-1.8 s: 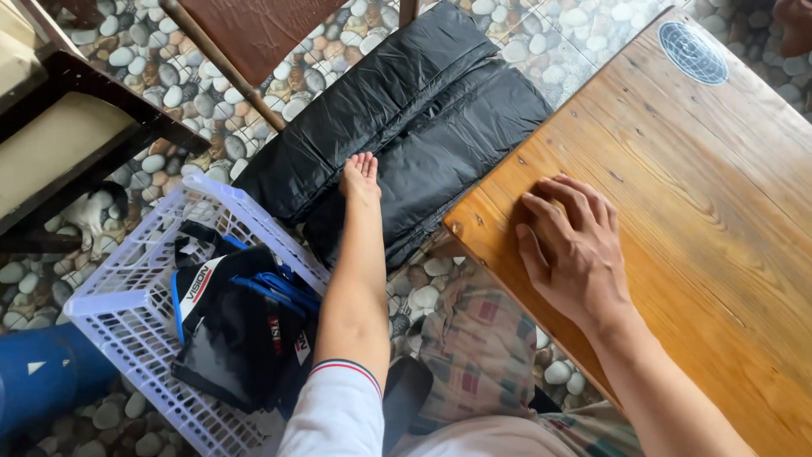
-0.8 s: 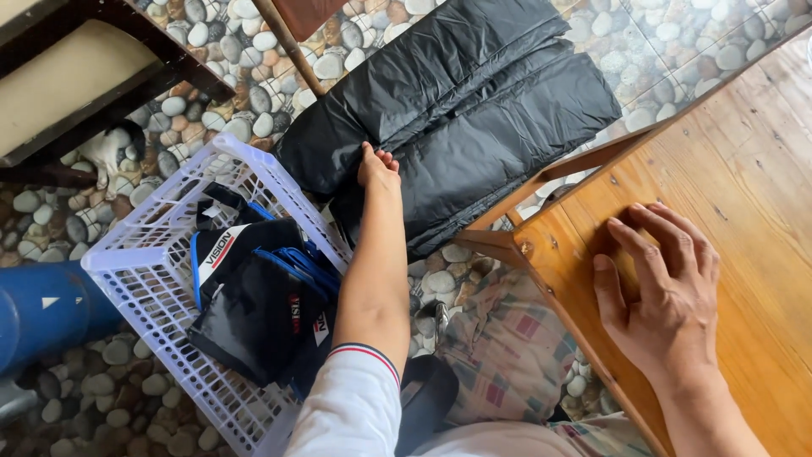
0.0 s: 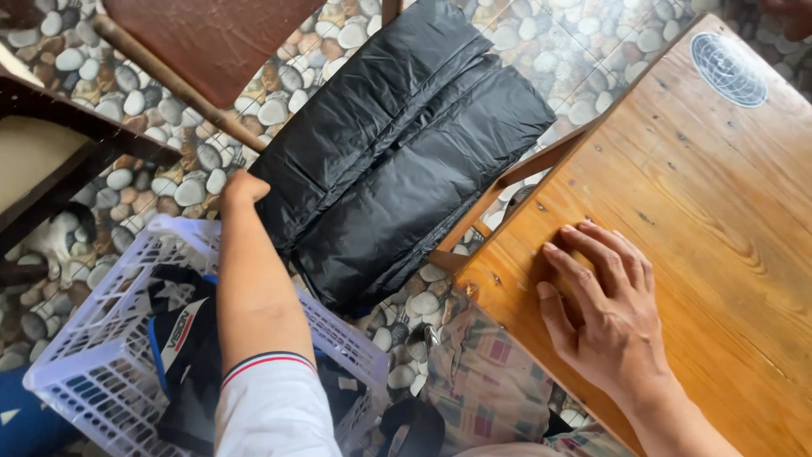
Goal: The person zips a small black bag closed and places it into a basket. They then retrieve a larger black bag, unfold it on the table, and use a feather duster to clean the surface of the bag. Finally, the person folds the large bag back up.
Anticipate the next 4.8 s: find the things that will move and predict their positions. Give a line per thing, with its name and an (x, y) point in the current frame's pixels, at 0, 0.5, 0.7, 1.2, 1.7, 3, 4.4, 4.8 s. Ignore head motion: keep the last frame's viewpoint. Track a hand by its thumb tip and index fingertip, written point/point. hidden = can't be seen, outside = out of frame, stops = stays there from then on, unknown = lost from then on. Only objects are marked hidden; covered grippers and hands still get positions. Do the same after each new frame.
large black bag: (362, 117) (362, 125) (358, 121) (364, 127) (382, 202) (659, 291) outside outside
left hand: (256, 187)/(240, 174) (260, 175)/(239, 166) (265, 183)/(244, 162) (256, 183)/(221, 158) (299, 283)/(288, 267) (248, 338)/(256, 259) (783, 216)/(790, 160) (779, 224)/(772, 168)
right hand: (547, 281)/(547, 247) (549, 282)/(550, 249) (551, 283)/(552, 251) (548, 305)/(560, 273) (402, 262)/(407, 273) outside outside unknown

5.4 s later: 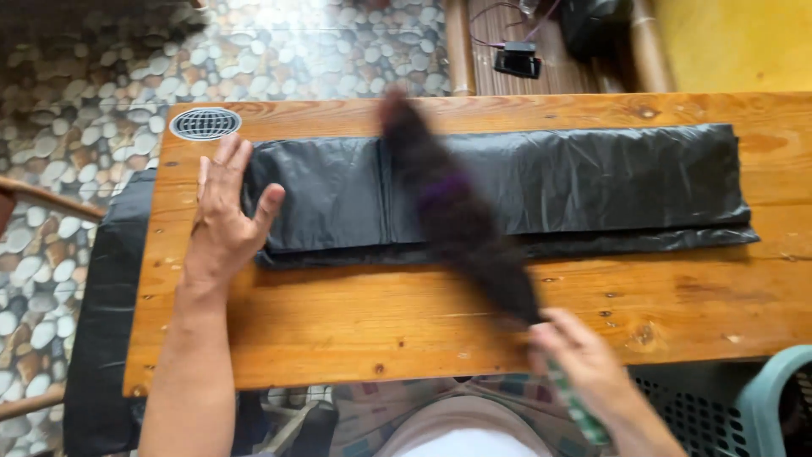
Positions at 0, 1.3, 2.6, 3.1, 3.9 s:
large black bag: (501, 193) (496, 149) (514, 167) (520, 170) (506, 180)
feather duster with green handle: (480, 248) (748, 227) (688, 210) (390, 243) (628, 201)
left hand: (279, 192)/(251, 146) (326, 57)/(314, 12) (376, 183)/(345, 130) (304, 171)/(284, 129) (306, 173)/(288, 140)
right hand: (541, 334)/(530, 323) (696, 337)/(699, 349) (649, 307)/(656, 314) (467, 340)/(458, 295) (642, 279)/(643, 261)

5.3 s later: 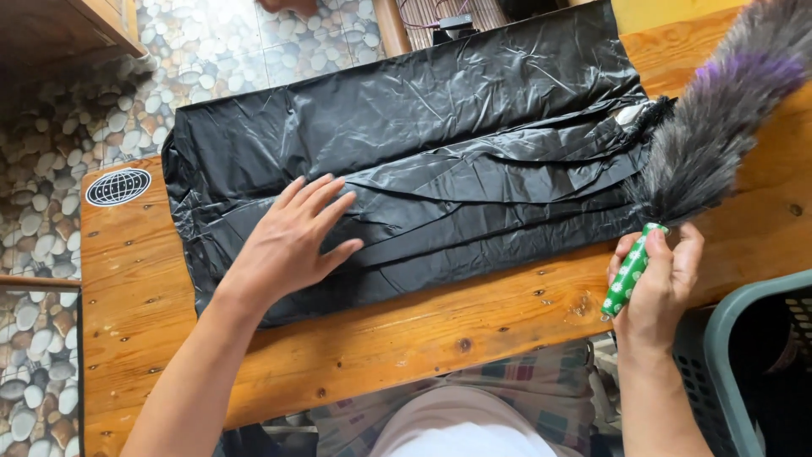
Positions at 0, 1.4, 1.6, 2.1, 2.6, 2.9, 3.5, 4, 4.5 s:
large black bag: (425, 171) (431, 170) (430, 166) (430, 173) (429, 176) (423, 176) (411, 174) stops
feather duster with green handle: (698, 146) (712, 146) (702, 138) (670, 133) (665, 133) (656, 129) (545, 192) (632, 167) (495, 202)
left hand: (363, 244)/(354, 196) (423, 100)/(422, 100) (432, 81)/(423, 105) (437, 201)/(440, 177) (403, 100)/(404, 101) (422, 142)/(382, 127) (337, 182)/(320, 150) (335, 182)/(325, 152) (268, 208)/(248, 169)
right hand: (659, 234)/(670, 222) (662, 239)/(669, 218) (643, 240)/(655, 226) (621, 237)/(634, 211) (625, 240)/(640, 214) (614, 243)/(629, 214) (529, 301)/(540, 256) (609, 259)/(620, 228) (491, 307)/(500, 260)

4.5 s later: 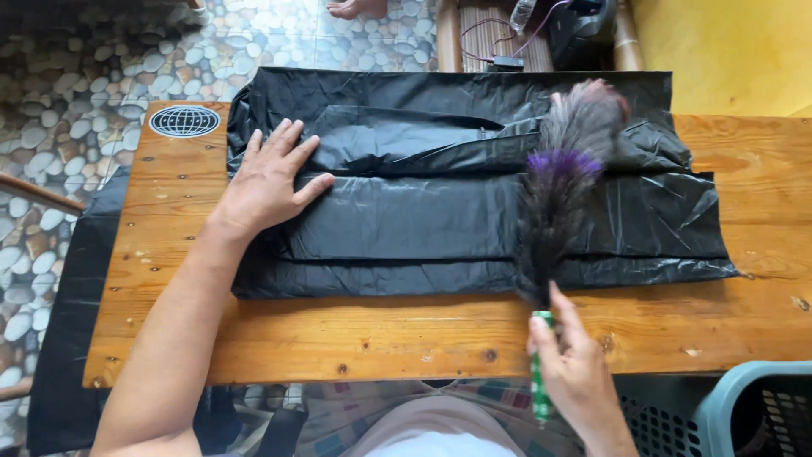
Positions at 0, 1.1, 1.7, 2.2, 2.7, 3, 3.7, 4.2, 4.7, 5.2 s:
large black bag: (469, 184) (479, 178) (488, 181) (481, 181) (481, 187) (475, 184) (482, 177) (475, 179) (461, 182) (472, 190)
feather duster with green handle: (553, 228) (714, 204) (741, 215) (741, 195) (532, 249) (568, 243) (409, 272) (408, 232) (694, 224) (490, 223)
left hand: (333, 178)/(320, 138) (375, 266)/(383, 218) (378, 162)/(373, 173) (375, 121)/(364, 128) (375, 132)/(367, 119) (389, 130)/(368, 135) (293, 168)/(290, 136) (284, 164)/(285, 134) (285, 168)/(286, 137) (298, 177)/(286, 137)
right hand: (529, 325)/(541, 284) (662, 280)/(676, 263) (674, 286)/(689, 273) (657, 290)/(673, 272) (582, 351)/(581, 307) (599, 346)/(599, 312) (480, 359)/(468, 314) (424, 325)/(419, 279) (663, 287)/(665, 287) (544, 302)/(545, 272)

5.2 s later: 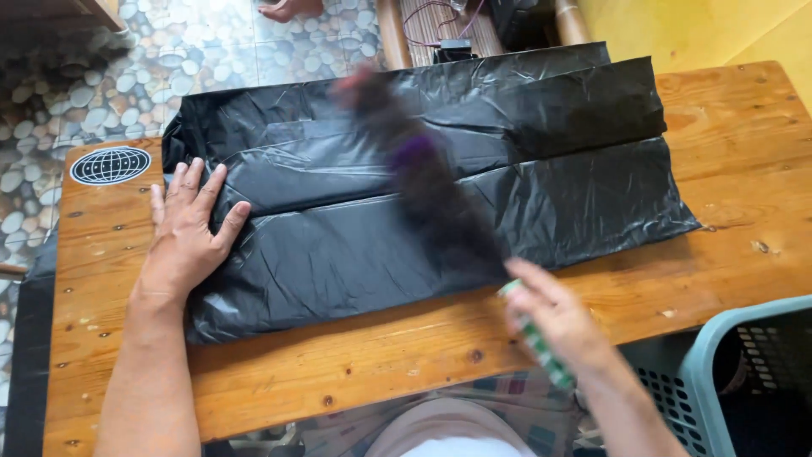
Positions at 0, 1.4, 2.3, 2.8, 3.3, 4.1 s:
feather duster with green handle: (454, 222) (720, 98) (709, 127) (522, 190) (483, 206) (487, 252)
left hand: (245, 209)/(226, 168) (212, 211)/(197, 156) (262, 258)/(229, 216) (262, 255)/(236, 213) (244, 251)/(223, 214) (250, 118)/(223, 77)
right hand: (519, 294)/(516, 261) (731, 125)/(738, 75) (744, 145)/(739, 147) (507, 265)/(517, 249) (524, 274)/(522, 247) (530, 363)/(516, 316)

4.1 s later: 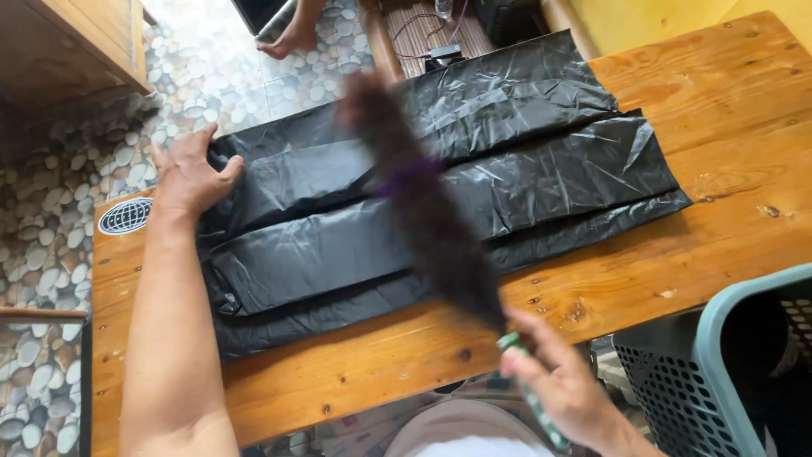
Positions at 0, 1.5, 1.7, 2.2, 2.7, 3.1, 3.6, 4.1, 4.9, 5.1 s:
large black bag: (431, 197) (434, 224) (429, 227) (429, 226) (419, 237) (415, 235) (416, 231) (417, 222) (436, 197) (428, 204)
feather duster with green handle: (450, 254) (392, 312) (406, 287) (362, 321) (764, 174) (745, 114) (727, 118) stops
left hand: (240, 158)/(215, 125) (283, 322)/(263, 302) (268, 328)/(253, 316) (272, 342)/(246, 327) (290, 347)/(275, 301) (291, 339)/(296, 301) (255, 341)/(275, 300) (236, 311)/(253, 297) (243, 186)/(243, 185) (350, 185)/(336, 153)
right hand: (513, 358)/(498, 313) (476, 403)/(460, 354) (486, 375)/(472, 329) (471, 382)/(452, 345) (762, 232)/(772, 231) (726, 193)/(754, 159) (642, 228)/(604, 189) (671, 199)/(626, 170) (602, 104)/(599, 79) (476, 152)/(468, 114)

